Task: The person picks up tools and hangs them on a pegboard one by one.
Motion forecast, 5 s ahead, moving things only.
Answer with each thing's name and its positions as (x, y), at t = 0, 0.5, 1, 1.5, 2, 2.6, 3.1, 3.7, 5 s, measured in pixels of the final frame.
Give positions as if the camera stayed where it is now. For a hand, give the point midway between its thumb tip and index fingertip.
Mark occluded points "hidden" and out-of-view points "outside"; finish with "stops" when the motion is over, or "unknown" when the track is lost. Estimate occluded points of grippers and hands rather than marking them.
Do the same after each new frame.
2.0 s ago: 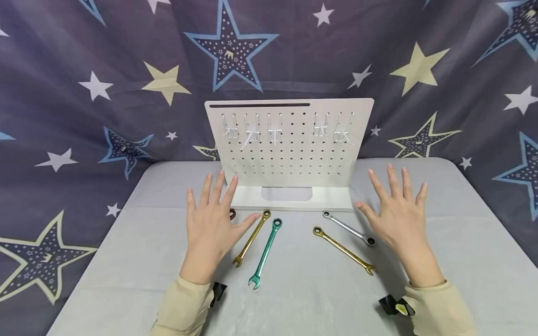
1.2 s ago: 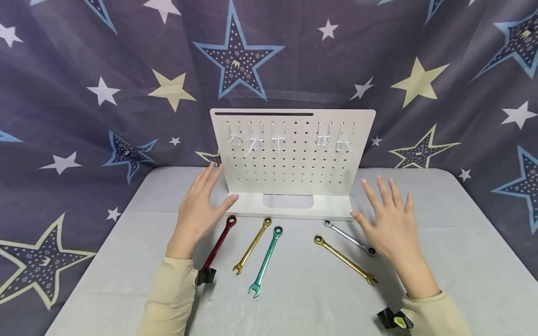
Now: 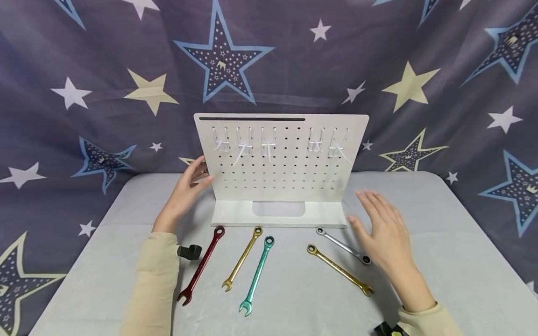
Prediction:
silver double-ring wrench: (343, 245) (343, 245) (343, 245) (341, 244) (342, 245) (341, 249) (343, 247) (345, 231) (357, 191)
right hand: (348, 203) (345, 211) (336, 233) (335, 245) (338, 247) (340, 252) (340, 248) (342, 233) (350, 196)

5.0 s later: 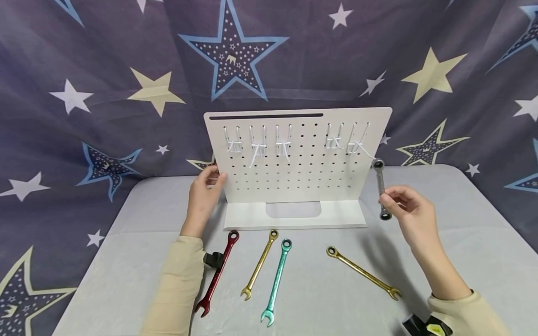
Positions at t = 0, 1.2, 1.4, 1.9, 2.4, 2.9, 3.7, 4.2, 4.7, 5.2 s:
silver double-ring wrench: (382, 189) (366, 173) (364, 171) (358, 168) (355, 166) (351, 164) stops
right hand: (373, 195) (360, 177) (358, 175) (351, 172) (349, 171) (355, 200) (357, 259) (356, 272) stops

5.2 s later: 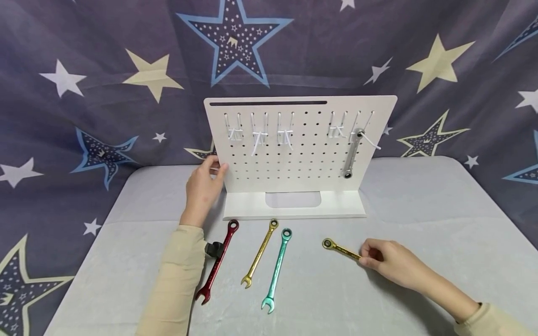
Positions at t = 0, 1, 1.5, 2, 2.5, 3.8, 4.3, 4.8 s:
gold combination wrench: (359, 259) (354, 238) (351, 209) (350, 193) (354, 173) (342, 161) (340, 158) (336, 156)
right hand: (355, 259) (347, 237) (346, 213) (343, 196) (348, 179) (335, 166) (333, 164) (328, 164)

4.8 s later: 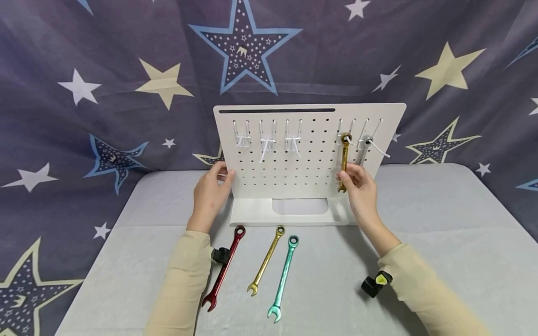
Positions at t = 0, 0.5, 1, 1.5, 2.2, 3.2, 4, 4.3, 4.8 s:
left hand: (228, 169) (228, 168) (228, 168) (228, 169) (228, 169) (227, 169) (220, 178) (222, 192) (225, 226)
right hand: (335, 170) (330, 171) (337, 176) (367, 177) (378, 168) (367, 166) stops

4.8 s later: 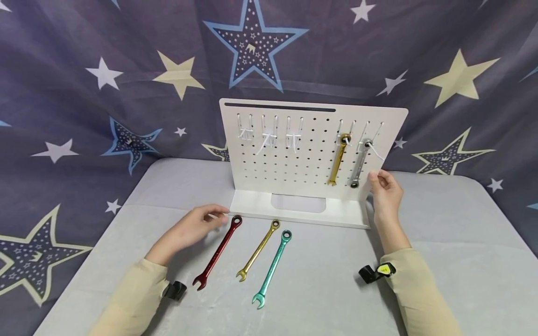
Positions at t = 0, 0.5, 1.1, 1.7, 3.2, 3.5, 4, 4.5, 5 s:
red combination wrench: (219, 251) (219, 251) (220, 250) (218, 249) (237, 224) (251, 217) (270, 202) (281, 190) (284, 183)
left hand: (223, 214) (222, 236) (221, 240) (220, 243) (239, 217) (252, 211) (270, 198) (278, 186) (280, 178)

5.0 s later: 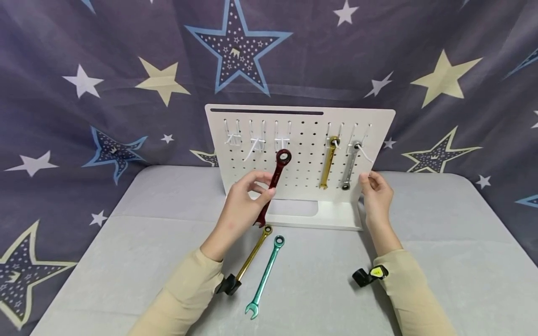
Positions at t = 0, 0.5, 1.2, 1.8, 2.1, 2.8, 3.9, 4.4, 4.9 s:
red combination wrench: (272, 189) (275, 183) (278, 174) (278, 172) (279, 171) (279, 168) stops
left hand: (269, 184) (272, 178) (275, 170) (275, 168) (276, 167) (275, 167) (268, 194) (260, 215) (251, 227)

